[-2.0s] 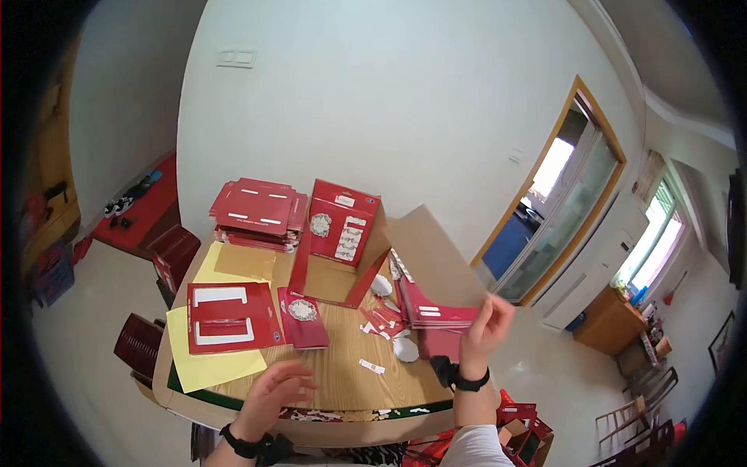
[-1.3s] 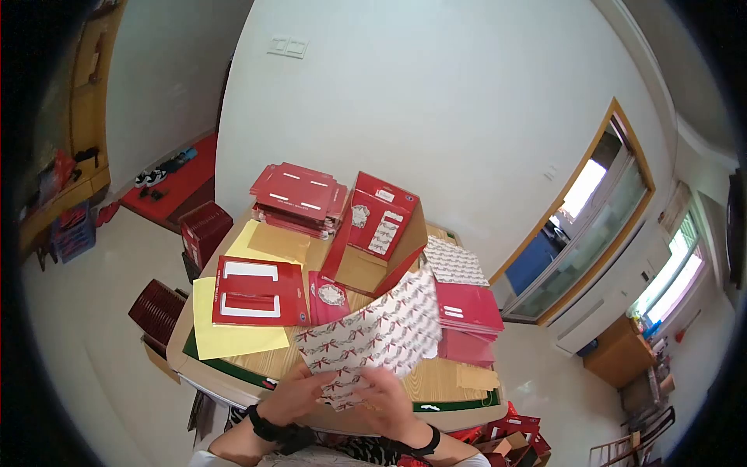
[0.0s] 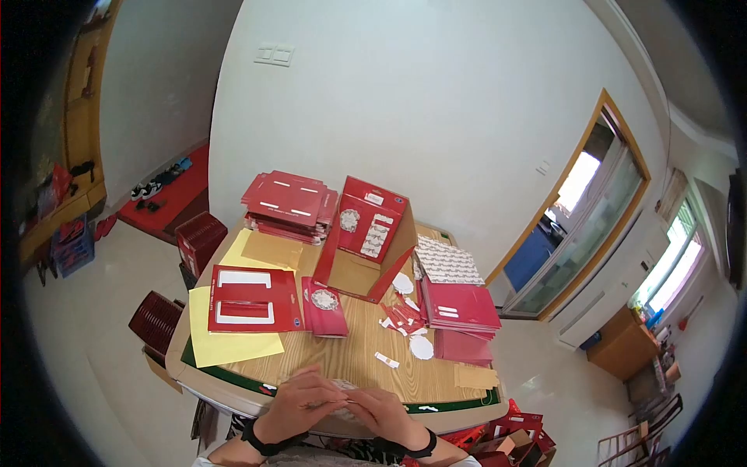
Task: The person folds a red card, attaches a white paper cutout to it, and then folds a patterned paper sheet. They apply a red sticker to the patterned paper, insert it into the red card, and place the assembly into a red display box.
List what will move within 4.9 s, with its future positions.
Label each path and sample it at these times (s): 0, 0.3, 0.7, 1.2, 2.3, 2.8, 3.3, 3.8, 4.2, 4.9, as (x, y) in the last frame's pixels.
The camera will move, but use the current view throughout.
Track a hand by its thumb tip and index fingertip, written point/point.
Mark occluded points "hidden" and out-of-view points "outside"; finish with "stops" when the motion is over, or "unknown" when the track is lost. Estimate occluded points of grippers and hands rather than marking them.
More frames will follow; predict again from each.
bow-patterned paper sheet: (343, 399) (346, 400) (338, 398) (330, 386) (361, 377) (338, 394) (342, 400) (342, 402) (337, 398) (344, 343)
left hand: (341, 406)/(341, 398) (348, 406)/(349, 397) (322, 397)/(322, 389) (305, 400)/(302, 394) (328, 402)/(328, 397) (336, 392)/(333, 381) (328, 393)/(333, 386) (341, 401)/(346, 393) (315, 385)/(323, 384) (313, 365)/(303, 332)
right hand: (351, 406)/(346, 393) (352, 408)/(347, 396) (361, 406)/(351, 390) (383, 403)/(369, 384) (360, 407)/(364, 367) (355, 408)/(349, 389) (359, 400)/(357, 388) (353, 404)/(353, 397) (366, 401)/(358, 391) (382, 386)/(373, 371)

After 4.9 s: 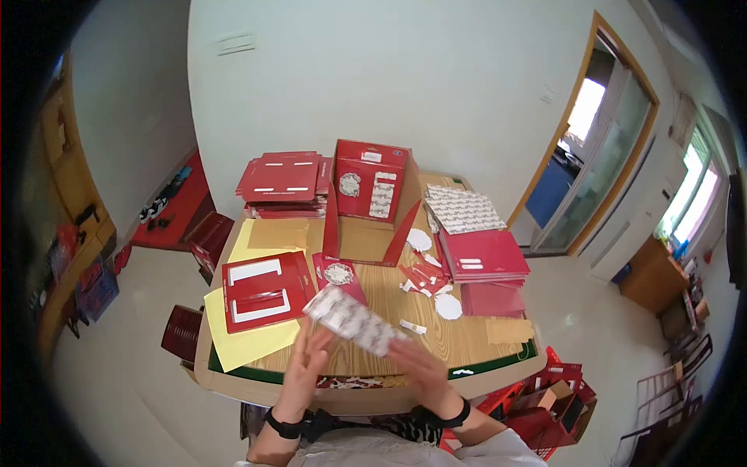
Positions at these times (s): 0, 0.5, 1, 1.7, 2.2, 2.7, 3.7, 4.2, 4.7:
bow-patterned paper sheet: (355, 323) (338, 347) (373, 370) (347, 359) (362, 368) (366, 369) (356, 374) (365, 372) (364, 373)
red sticker strip with white backing: (413, 327) (413, 327) (413, 327) (411, 324) (381, 363) (373, 364) (359, 366) (381, 363) (381, 363)
left hand: (325, 353)/(312, 319) (332, 349)/(331, 327) (366, 373)/(367, 358) (344, 360)/(352, 346) (366, 367)/(368, 359) (365, 367)/(366, 367) (345, 363)/(356, 370) (354, 363)/(367, 365) (362, 369)/(368, 369)
right hand: (403, 364)/(390, 350) (386, 397)/(362, 382) (393, 368)/(390, 361) (415, 327)/(420, 321) (385, 367)/(386, 359) (374, 369)/(377, 359) (399, 370)/(399, 363) (398, 363)/(394, 362) (389, 369)/(388, 353)

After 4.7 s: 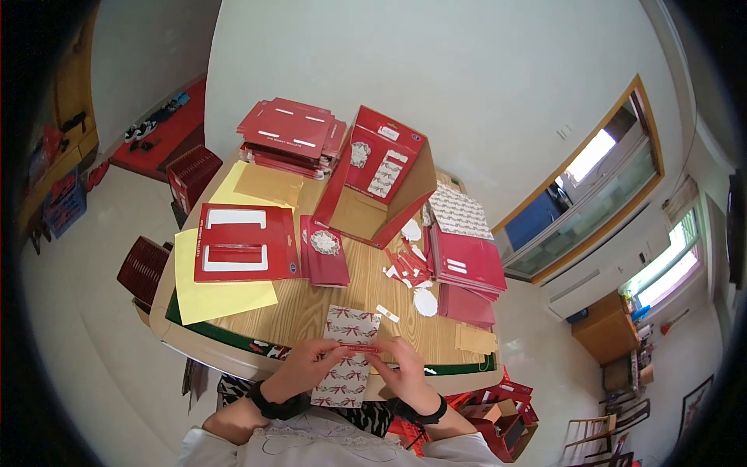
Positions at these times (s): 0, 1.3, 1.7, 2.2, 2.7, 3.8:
bow-patterned paper sheet: (345, 357) (350, 368) (353, 374) (351, 375) stops
left hand: (345, 353)/(348, 353) (342, 366)/(348, 352) (347, 367)/(351, 356) (345, 369)/(349, 357) (351, 366)/(353, 355) (349, 364)/(352, 354)

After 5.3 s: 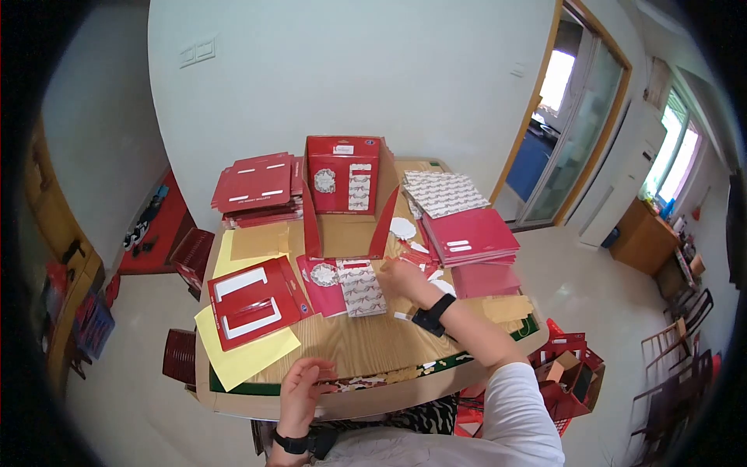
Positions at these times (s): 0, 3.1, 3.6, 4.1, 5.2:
bow-patterned paper sheet: (445, 193) (451, 185) (453, 184) (446, 233) (282, 411)
right hand: (383, 274)/(385, 265) (432, 217)/(436, 214) (439, 207)/(442, 210) (431, 337)/(422, 330) (364, 391)/(350, 376)

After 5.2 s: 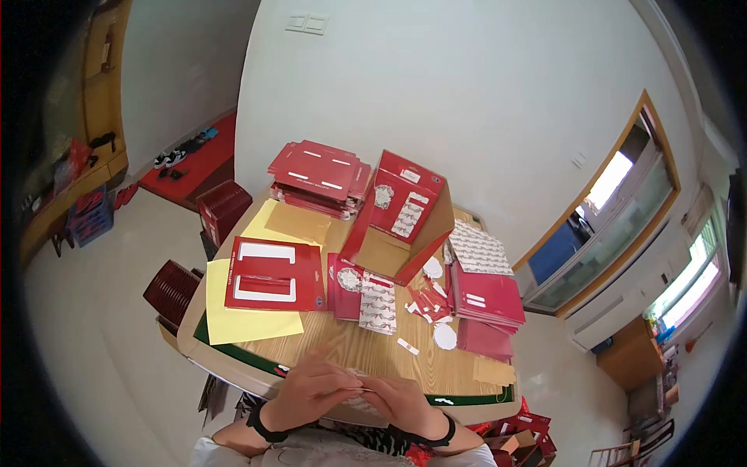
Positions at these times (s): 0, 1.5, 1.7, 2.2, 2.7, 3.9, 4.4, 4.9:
bow-patterned paper sheet: (357, 389) (365, 380) (365, 396) (365, 402) (360, 392) (340, 365) (341, 367) (354, 377)
red sticker strip with white backing: (407, 346) (407, 346) (407, 346) (407, 346) (407, 346) (405, 345) (395, 361) (362, 379)
left hand: (354, 391)/(357, 383) (355, 389)/(351, 386) (358, 391)/(350, 388) (363, 389)/(365, 378) (336, 382)/(343, 373) (342, 370)/(330, 333) (345, 374)/(350, 366) (356, 378)/(357, 379)
right hand: (365, 396)/(358, 378) (373, 394)/(374, 364) (369, 397)/(368, 374) (366, 401)/(365, 389) (385, 403)/(378, 391) (406, 361)/(408, 355) (409, 363)/(409, 361) (376, 383)/(380, 375)

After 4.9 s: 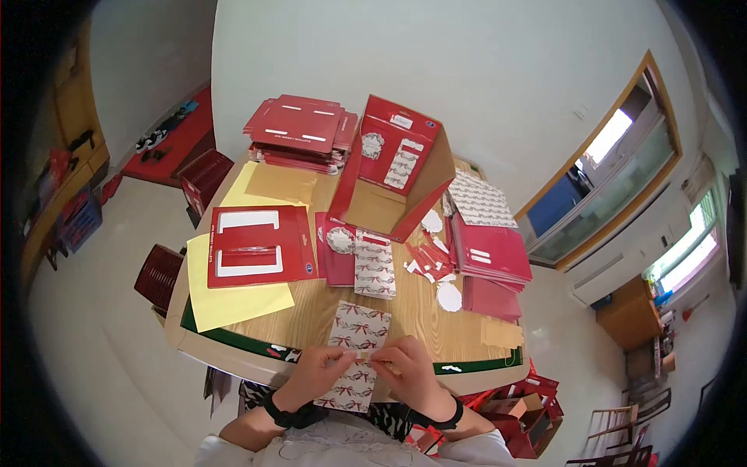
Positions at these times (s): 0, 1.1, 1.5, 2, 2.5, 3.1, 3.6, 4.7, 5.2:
bow-patterned paper sheet: (353, 356) (360, 358) (342, 350) (339, 350) (359, 364) (358, 356) (358, 354) (357, 359) (365, 367)
red sticker strip with white backing: (362, 355) (364, 361) (346, 351) (340, 348) (366, 360) (371, 355) (385, 364) (375, 357) (365, 364)
left hand: (354, 357)/(356, 357) (361, 365)/(361, 359) (342, 354)/(343, 353) (338, 352)/(338, 352) (355, 362)/(360, 364) (358, 359)/(361, 358) (364, 365)/(364, 359) (356, 367)/(359, 349) (364, 374)/(369, 357)
right hand: (376, 362)/(380, 353) (374, 368)/(378, 360) (394, 365)/(393, 360) (399, 364)/(393, 358) (386, 365)/(387, 354) (389, 360)/(390, 350) (391, 358)/(387, 345) (383, 365)/(385, 357) (383, 367)/(386, 359)

